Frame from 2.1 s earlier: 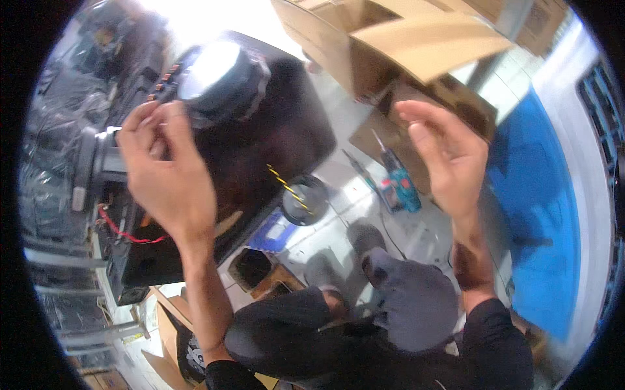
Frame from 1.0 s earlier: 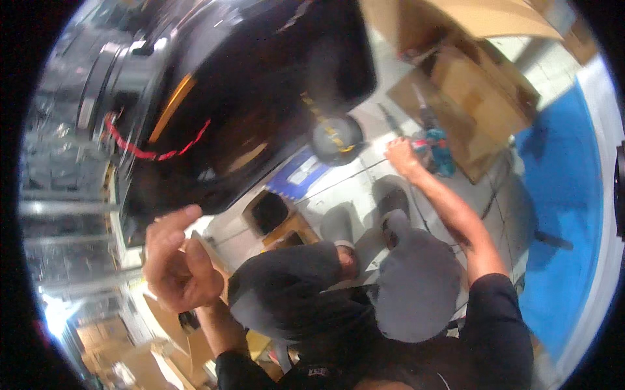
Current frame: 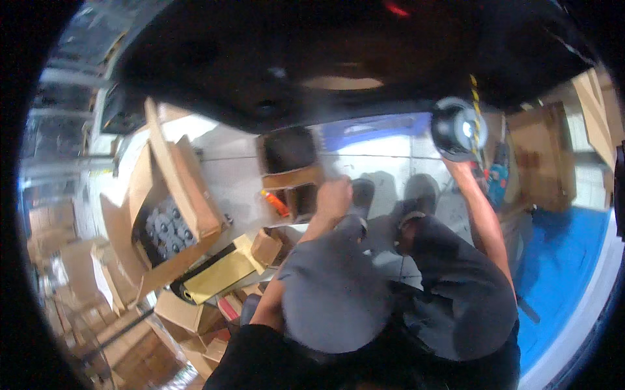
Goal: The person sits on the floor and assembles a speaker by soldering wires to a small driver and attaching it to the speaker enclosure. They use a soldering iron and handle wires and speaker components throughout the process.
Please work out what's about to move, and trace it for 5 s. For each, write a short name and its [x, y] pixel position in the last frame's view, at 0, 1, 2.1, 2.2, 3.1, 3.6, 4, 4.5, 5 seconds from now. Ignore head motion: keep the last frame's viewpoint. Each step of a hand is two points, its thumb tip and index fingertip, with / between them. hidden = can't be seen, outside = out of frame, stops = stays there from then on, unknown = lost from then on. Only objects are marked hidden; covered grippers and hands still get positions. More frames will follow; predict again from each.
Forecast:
teal soldering iron: hidden [471, 175] [604, 198] [609, 188] [607, 141] stops
looped silver solder wire: hidden hidden [280, 196] [282, 179] hidden hidden hidden hidden hidden
left hand: [348, 186]/[346, 186] [324, 229]/[324, 225] [279, 228]/[273, 212] [286, 207]/[269, 181] unknown
right hand: [448, 156]/[450, 157] [478, 184]/[469, 172] [604, 252]/[605, 230] unknown

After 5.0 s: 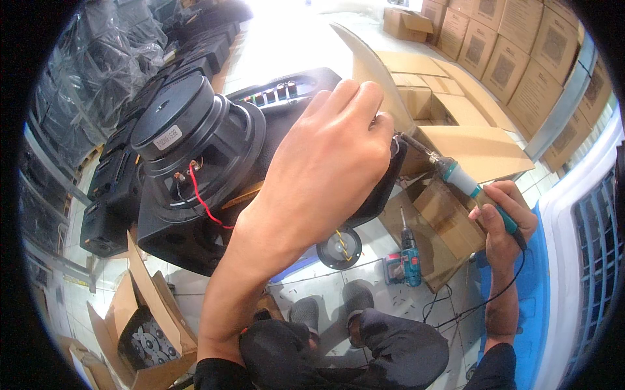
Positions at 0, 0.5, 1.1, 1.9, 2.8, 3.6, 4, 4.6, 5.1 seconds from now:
teal soldering iron: [463, 181] [462, 182] [462, 185] [463, 185] [462, 183] [463, 181] [465, 169] stops
left hand: [361, 142]/[385, 118] [371, 150]/[384, 122] [370, 151]/[380, 123] [370, 156]/[381, 126] [373, 154]/[375, 132] [372, 154]/[384, 123] [367, 150]/[380, 120] [356, 144]/[381, 116] [347, 142]/[376, 112]
right hand: [480, 205]/[482, 188] [476, 211]/[481, 189] [473, 219]/[480, 194] [476, 219]/[480, 201] [478, 217]/[478, 203] [479, 219]/[479, 201] [487, 217]/[486, 183] stops

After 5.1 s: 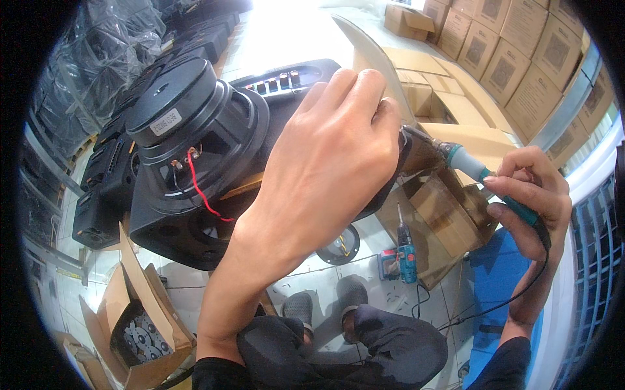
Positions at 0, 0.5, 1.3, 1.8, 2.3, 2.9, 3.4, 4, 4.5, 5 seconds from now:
teal soldering iron: [472, 167] [496, 152] [510, 204] [493, 230] [489, 237] [479, 239] [440, 198] [430, 185] [433, 182] [437, 175]
looped silver solder wire: hidden [356, 96] [331, 69] [381, 69] [370, 66] [357, 63] [284, 129] [308, 163] [313, 163] [315, 164]
left hand: [356, 134]/[387, 105] [323, 110]/[340, 83] [314, 101]/[304, 115] [405, 117]/[355, 88] [381, 139]/[342, 98] [377, 99]/[324, 84] [283, 149]/[267, 164] [300, 186]/[294, 168] [309, 182]/[301, 178] [309, 184]/[302, 182]
right hand: [490, 212]/[490, 182] [511, 203]/[520, 170] [516, 255]/[527, 221] [500, 272]/[505, 248] [494, 278]/[502, 255] [488, 285]/[496, 257] [462, 250]/[468, 213] [455, 236]/[461, 199] [461, 225]/[461, 195] [467, 210]/[467, 187]

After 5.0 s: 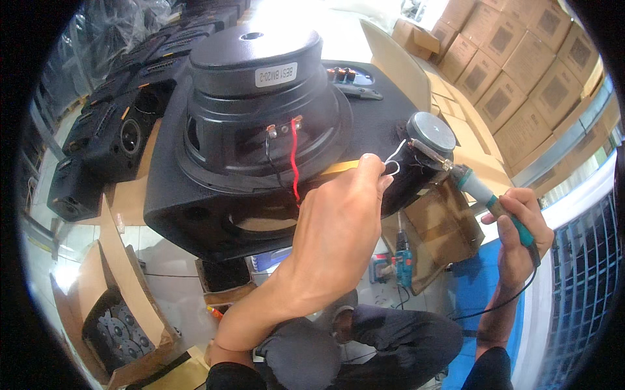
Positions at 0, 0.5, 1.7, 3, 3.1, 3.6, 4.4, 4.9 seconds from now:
left hand: [384, 181]/[374, 178] [388, 186]/[378, 179] [387, 184]/[379, 179] [388, 184]/[379, 180] [389, 183]/[379, 180] [385, 187]/[377, 176] [384, 191]/[376, 177] [391, 192]/[379, 183]

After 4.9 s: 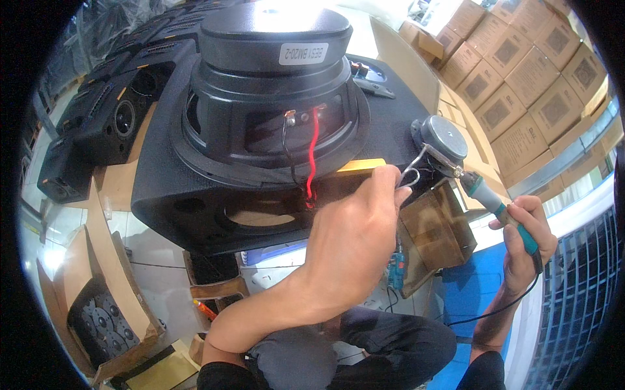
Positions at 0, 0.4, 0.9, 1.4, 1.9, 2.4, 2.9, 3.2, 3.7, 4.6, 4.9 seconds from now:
teal soldering iron: [486, 197] [487, 197] [488, 196] [488, 196] [489, 196] [508, 206] [448, 286] [394, 292] [432, 314] [416, 303] [416, 303]
looped silver solder wire: [410, 174] [402, 178] [404, 179] [405, 182] [405, 183] [401, 182] [289, 281] [268, 280] hidden hidden hidden
left hand: [402, 196]/[391, 185] [398, 199]/[382, 194] [393, 203]/[384, 194] [396, 206]/[386, 195] [395, 206]/[387, 197] [391, 205]/[383, 193] [293, 284]/[292, 282] [267, 285]/[264, 286] [261, 285]/[257, 286] [260, 285]/[256, 286] [253, 288]/[251, 287]
right hand: [505, 231]/[506, 208] [502, 235]/[508, 208] [501, 237]/[509, 208] [501, 237]/[509, 208] [502, 236]/[509, 207] [525, 246]/[530, 216] [459, 303]/[460, 292] [405, 303]/[409, 295] [416, 325]/[425, 319] [398, 318]/[405, 306] [402, 318]/[410, 313]

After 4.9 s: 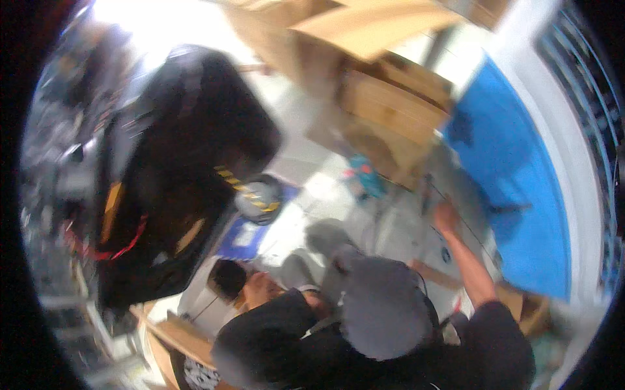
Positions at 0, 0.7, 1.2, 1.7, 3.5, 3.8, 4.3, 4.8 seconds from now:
small speaker driver with silver magnet and black-and-white wires: [153, 88] [153, 88] [161, 85] [166, 97] [243, 144] [236, 142] [249, 153] [239, 135]
left hand: [268, 275]/[268, 275] [280, 261]/[277, 263] [275, 276]/[265, 272] [213, 290]/[203, 278] [269, 184]/[224, 108] [273, 173]/[207, 101] [269, 170]/[223, 123] [215, 171]/[197, 146]
right hand: [437, 206]/[443, 196] [315, 118]/[308, 107] [167, 106]/[157, 61] [202, 111]/[159, 58] [265, 159]/[267, 155] [262, 151]/[266, 146] [260, 152]/[270, 135] [267, 125]/[274, 118]

